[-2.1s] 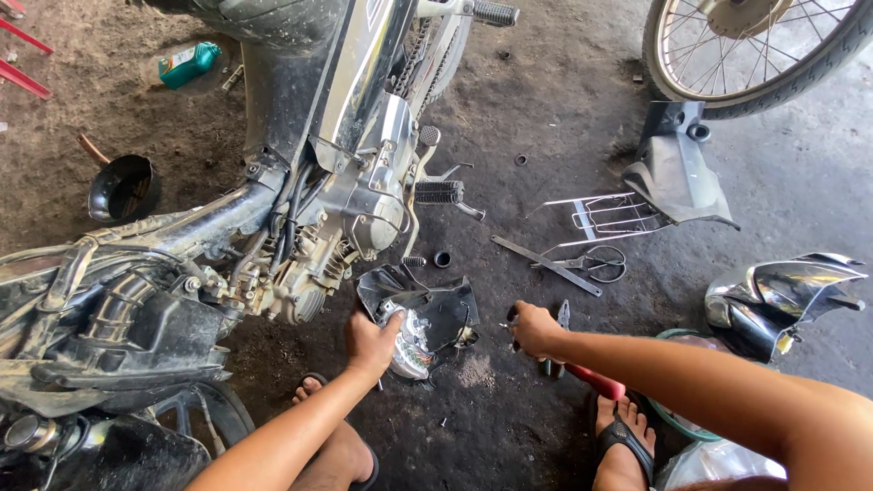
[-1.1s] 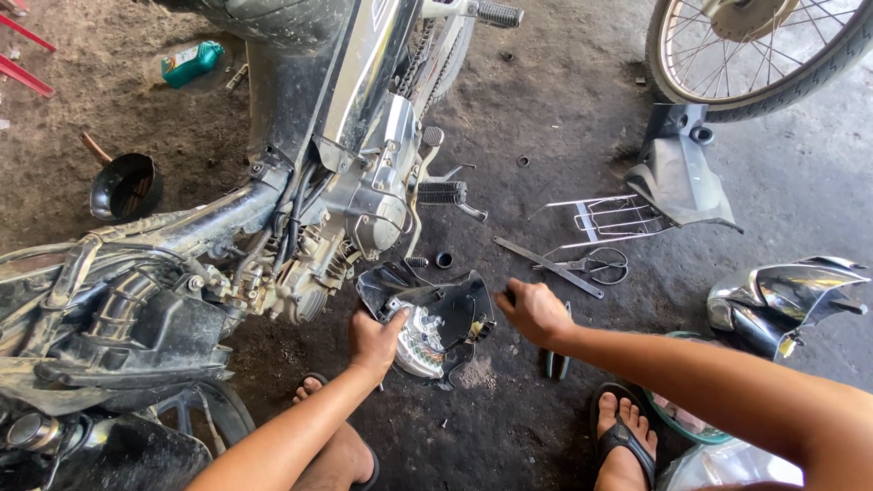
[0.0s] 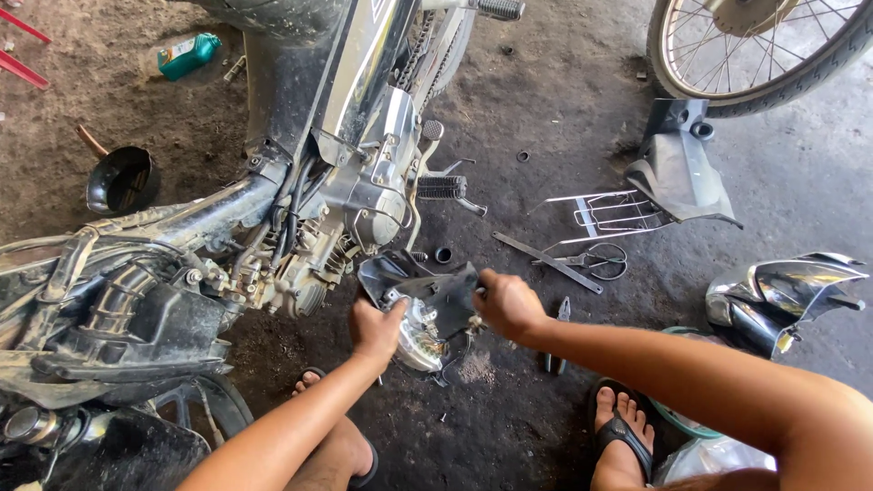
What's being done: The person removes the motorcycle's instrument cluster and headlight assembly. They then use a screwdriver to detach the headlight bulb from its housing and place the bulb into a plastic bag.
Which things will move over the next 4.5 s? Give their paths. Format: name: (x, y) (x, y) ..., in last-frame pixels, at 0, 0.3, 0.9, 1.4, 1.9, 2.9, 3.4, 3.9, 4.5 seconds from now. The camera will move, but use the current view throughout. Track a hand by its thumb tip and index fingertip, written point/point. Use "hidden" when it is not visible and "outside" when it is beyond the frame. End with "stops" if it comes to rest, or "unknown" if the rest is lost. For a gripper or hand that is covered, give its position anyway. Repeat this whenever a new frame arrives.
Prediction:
black plastic handlebar cowl: (426, 300) (426, 304) (439, 311) (444, 340) (442, 339) (467, 308) (443, 320) (418, 334) hidden
chrome headlight assembly: (419, 337) (413, 337) (428, 345) (440, 359) (580, 253) outside (870, 310) (659, 350) (685, 353)
red-handled screwdriver: (483, 291) (554, 349) (526, 336) (548, 345) (682, 303) outside outside (786, 372) hidden
left hand: (406, 300)/(394, 297) (403, 304)/(393, 305) (414, 301)/(412, 307) (393, 297)/(389, 309) (391, 292)/(395, 301) (582, 368)/(600, 373) unknown
right hand: (478, 298)/(486, 298) (510, 307)/(523, 306) (444, 368)/(466, 354) (467, 370)/(480, 367) (632, 276)/(609, 272) outside outside (680, 375)/(690, 379) outside

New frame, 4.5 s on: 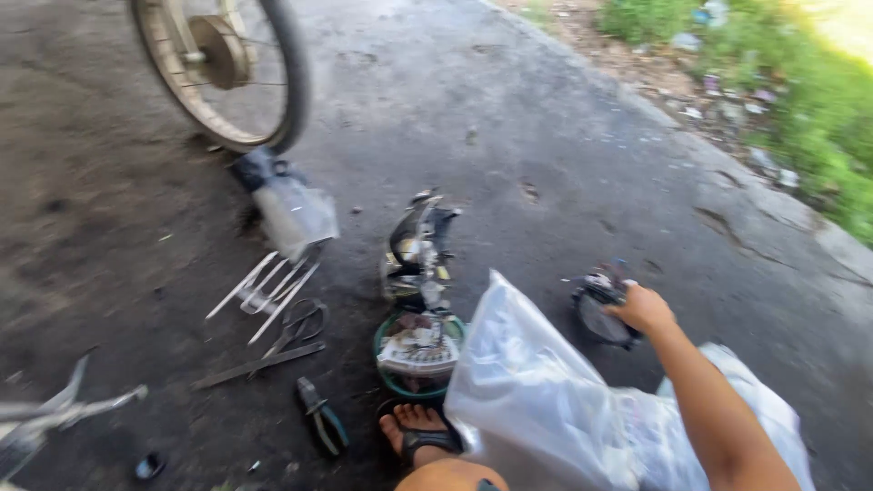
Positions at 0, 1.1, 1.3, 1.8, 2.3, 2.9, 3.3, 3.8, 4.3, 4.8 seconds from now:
black plastic handlebar cowl: hidden (187, 485) (175, 457) (209, 422) (259, 412) (246, 420) (203, 386) (189, 373) (212, 394) (209, 444)
red-handled screwdriver: hidden hidden hidden hidden hidden (338, 367) (346, 361) (340, 388) (334, 414) (328, 440)
black instrument cluster with wires: (604, 311) (443, 188) (191, 434) outside (33, 468) outside outside outside outside outside
left hand: (369, 427)/(382, 420) outside outside outside outside/(160, 459) (151, 467)/(188, 430) outside/(141, 444) outside/(101, 476) outside/(76, 469) outside/(69, 478)
right hand: (601, 308)/(626, 291) (393, 396)/(409, 386) (305, 393)/(294, 340) outside/(95, 469) (153, 418)/(159, 349) (219, 411)/(196, 398) (238, 430)/(212, 412) (249, 484)/(196, 454) outside/(165, 439) outside/(213, 414)

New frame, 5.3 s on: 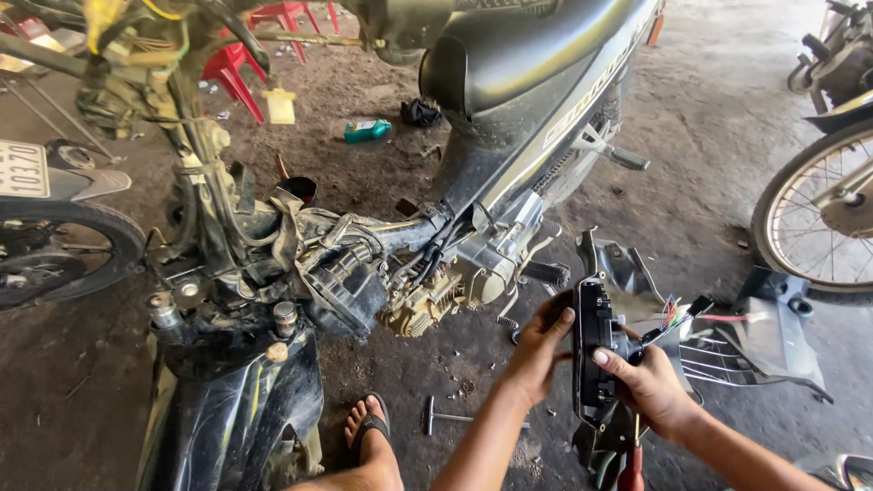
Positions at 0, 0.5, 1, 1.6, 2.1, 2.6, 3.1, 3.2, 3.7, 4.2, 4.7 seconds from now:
black plastic handlebar cowl: (625, 327) (621, 336) (617, 346) (601, 352) (574, 357) (569, 350) (564, 345) (563, 344) (573, 346) (571, 340) (579, 320)
red-handled screwdriver: (636, 447) (645, 452) (689, 472) (653, 458) (711, 415) hidden hidden hidden hidden (700, 307) (594, 378)
black instrument cluster with wires: (595, 349) (575, 352) (554, 365) (540, 364) (516, 349) (513, 347) (511, 345) (511, 345) (519, 351) (517, 349) (523, 344)
left hand: (574, 318)/(576, 297) (540, 323)/(578, 313) (513, 340)/(561, 329) (493, 336)/(539, 321) (477, 317)/(522, 301) (474, 315)/(518, 295) (469, 313)/(513, 295) (471, 313)/(515, 295) (477, 320)/(518, 302) stops
right hand: (599, 357)/(603, 331) (569, 361)/(585, 331) (547, 386)/(569, 342) (548, 372)/(576, 365) (709, 339)/(700, 349) (548, 461)/(553, 457) (533, 485)/(538, 469) (531, 488)/(535, 472) (623, 398)/(629, 398) (672, 310)/(676, 315) (577, 392)/(588, 384)

